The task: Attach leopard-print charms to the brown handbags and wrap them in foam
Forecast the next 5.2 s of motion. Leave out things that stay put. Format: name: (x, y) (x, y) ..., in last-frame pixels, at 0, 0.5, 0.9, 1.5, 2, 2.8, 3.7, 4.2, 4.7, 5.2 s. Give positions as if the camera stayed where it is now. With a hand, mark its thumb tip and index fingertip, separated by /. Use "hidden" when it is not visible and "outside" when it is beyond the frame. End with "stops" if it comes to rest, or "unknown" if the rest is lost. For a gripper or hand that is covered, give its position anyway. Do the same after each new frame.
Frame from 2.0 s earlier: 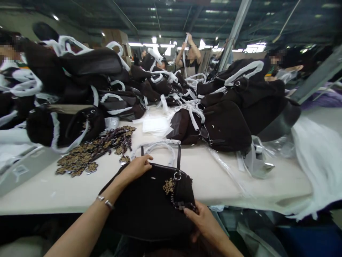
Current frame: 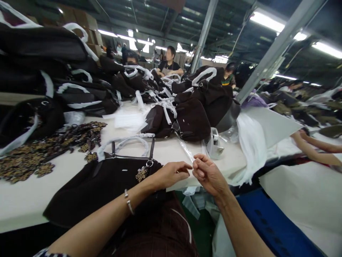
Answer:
leopard-print charm with beaded strap: (142, 174) (142, 174) (142, 174) (142, 169) (147, 167) (147, 168) (147, 168) (146, 167) (144, 170) (143, 170)
thin clear plastic tie: (192, 166) (174, 168) (159, 169) (147, 176) (153, 168) hidden hidden hidden hidden (149, 164)
left hand: (187, 176)/(192, 171) (153, 166)/(154, 174) (152, 173)/(152, 182) (146, 177)/(144, 187) (149, 171)/(144, 168) (145, 170)/(146, 171) (147, 171)/(148, 169) (148, 168)/(147, 166) (146, 167)/(146, 168) (147, 166)/(147, 165)
right hand: (197, 159)/(196, 158) (185, 151)/(185, 148) (165, 161)/(167, 165) (149, 178)/(146, 177) (156, 167)/(156, 170) (153, 168)/(153, 172) (153, 167)/(152, 169) (152, 165)/(152, 167) (152, 167)/(150, 167) (152, 171)/(149, 164)

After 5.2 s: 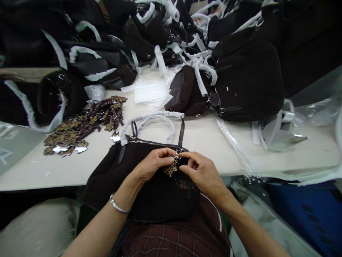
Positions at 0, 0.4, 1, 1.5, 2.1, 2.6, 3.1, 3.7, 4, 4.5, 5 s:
thin clear plastic tie: (178, 156) (177, 157) hidden hidden (175, 160) (175, 160) (176, 161) (176, 156) (176, 153) (176, 149) hidden
left hand: (176, 161)/(176, 157) (176, 160)/(179, 155) (177, 160)/(177, 158) (178, 161)/(177, 157) (176, 160)/(175, 161) (175, 159)/(175, 161) (173, 158)/(174, 160) (173, 160)/(174, 161) (172, 161)/(173, 162) (166, 152)/(166, 152) (177, 150)/(180, 149)
right hand: (182, 166)/(179, 156) (181, 159)/(180, 157) (179, 160)/(181, 161) (182, 156)/(180, 158) (181, 164)/(176, 162) (183, 164)/(179, 160) (181, 164)/(181, 163) (178, 163)/(178, 163) (178, 162)/(175, 164) (187, 152)/(186, 149) (186, 153)/(181, 151)

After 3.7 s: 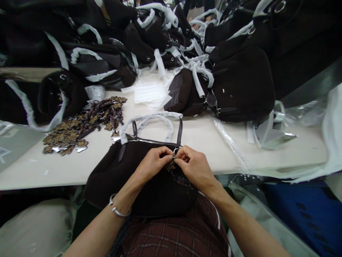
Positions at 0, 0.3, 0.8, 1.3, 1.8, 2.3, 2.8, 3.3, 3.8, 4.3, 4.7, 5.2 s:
leopard-print charm with beaded strap: (172, 166) (171, 166) (171, 163) (172, 164) (171, 164) (174, 164) (175, 165) (174, 165) (176, 174) stops
thin clear plastic tie: (175, 152) (175, 150) (176, 146) hidden hidden hidden hidden hidden (187, 143) (188, 147) (180, 146) (180, 150)
left hand: (173, 156)/(173, 158) (172, 158)/(172, 159) (166, 149)/(166, 149) (177, 147)/(179, 146) (170, 149)/(173, 144) (171, 148)/(175, 145) (174, 152)/(178, 143) (178, 150)/(179, 146) (185, 147)/(185, 152) (184, 146)/(181, 152) (183, 147)/(181, 152) (178, 147)/(181, 153)
right hand: (178, 159)/(178, 160) (177, 159)/(175, 160) (186, 149)/(185, 146) (185, 151)/(180, 148) (181, 151)/(174, 144) (182, 150)/(173, 145) (180, 147)/(177, 146) (181, 146)/(180, 142) (189, 138)/(192, 133) (193, 142)/(193, 139) (184, 139)/(185, 139) (183, 144)/(183, 144)

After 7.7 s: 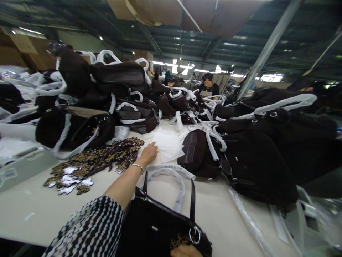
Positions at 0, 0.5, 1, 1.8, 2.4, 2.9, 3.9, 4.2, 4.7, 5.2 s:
leopard-print charm with beaded strap: hidden hidden outside outside outside (180, 256) outside outside outside hidden
white foam sheet: (165, 143) (163, 139) (149, 154) outside outside outside outside outside outside outside
left hand: (157, 151)/(157, 150) (160, 148)/(159, 144) (135, 153)/(136, 144) outside/(179, 243) (179, 250)/(179, 232) (175, 247)/(176, 240) outside outside outside/(151, 233) outside/(181, 246)

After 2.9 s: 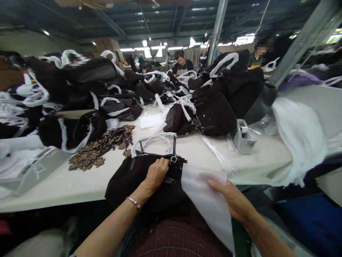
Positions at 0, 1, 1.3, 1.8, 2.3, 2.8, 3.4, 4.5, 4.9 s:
leopard-print charm with beaded strap: (168, 168) (162, 171) (162, 171) (160, 173) hidden hidden hidden hidden hidden
white foam sheet: (208, 200) (158, 189) (162, 187) (158, 185) (162, 188) (164, 190) (163, 188) stops
left hand: (166, 166)/(166, 164) (164, 167)/(162, 167) (158, 179)/(160, 172) (152, 167)/(149, 161) (165, 168)/(168, 163) (169, 180)/(173, 178) (170, 163)/(171, 169) (168, 163)/(168, 163) (168, 169)/(170, 164)
right hand: (208, 181)/(202, 175) (169, 162)/(165, 162) (167, 163)/(167, 162) (166, 162)/(168, 161) (168, 162)/(171, 161) (168, 163)/(171, 164) (169, 162)/(171, 162) (167, 165)/(164, 164) (170, 166)/(163, 153)

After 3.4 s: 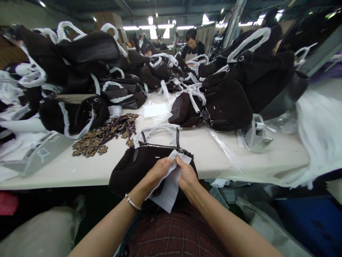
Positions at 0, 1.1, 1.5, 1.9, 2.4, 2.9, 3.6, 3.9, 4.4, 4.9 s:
white foam sheet: (168, 183) (165, 183) (165, 183) (168, 181) (170, 183) (168, 180) (169, 172) (170, 172) (166, 175) (163, 181)
piece of clear tape: hidden hidden hidden hidden hidden hidden hidden (266, 132) (270, 153) (173, 159)
left hand: (177, 158)/(176, 164) (175, 158)/(174, 157) (174, 163)/(176, 159) (178, 166)/(170, 158) (174, 165)/(173, 167) (174, 164)/(174, 160) stops
right hand: (175, 156)/(176, 156) (173, 159)/(170, 158) (176, 161)/(169, 147) (174, 158)/(172, 154) (178, 163)/(170, 152) (175, 161)/(174, 158) (269, 131)/(269, 137) (274, 129)/(272, 133) (272, 144)/(270, 149) (173, 160)/(173, 152)

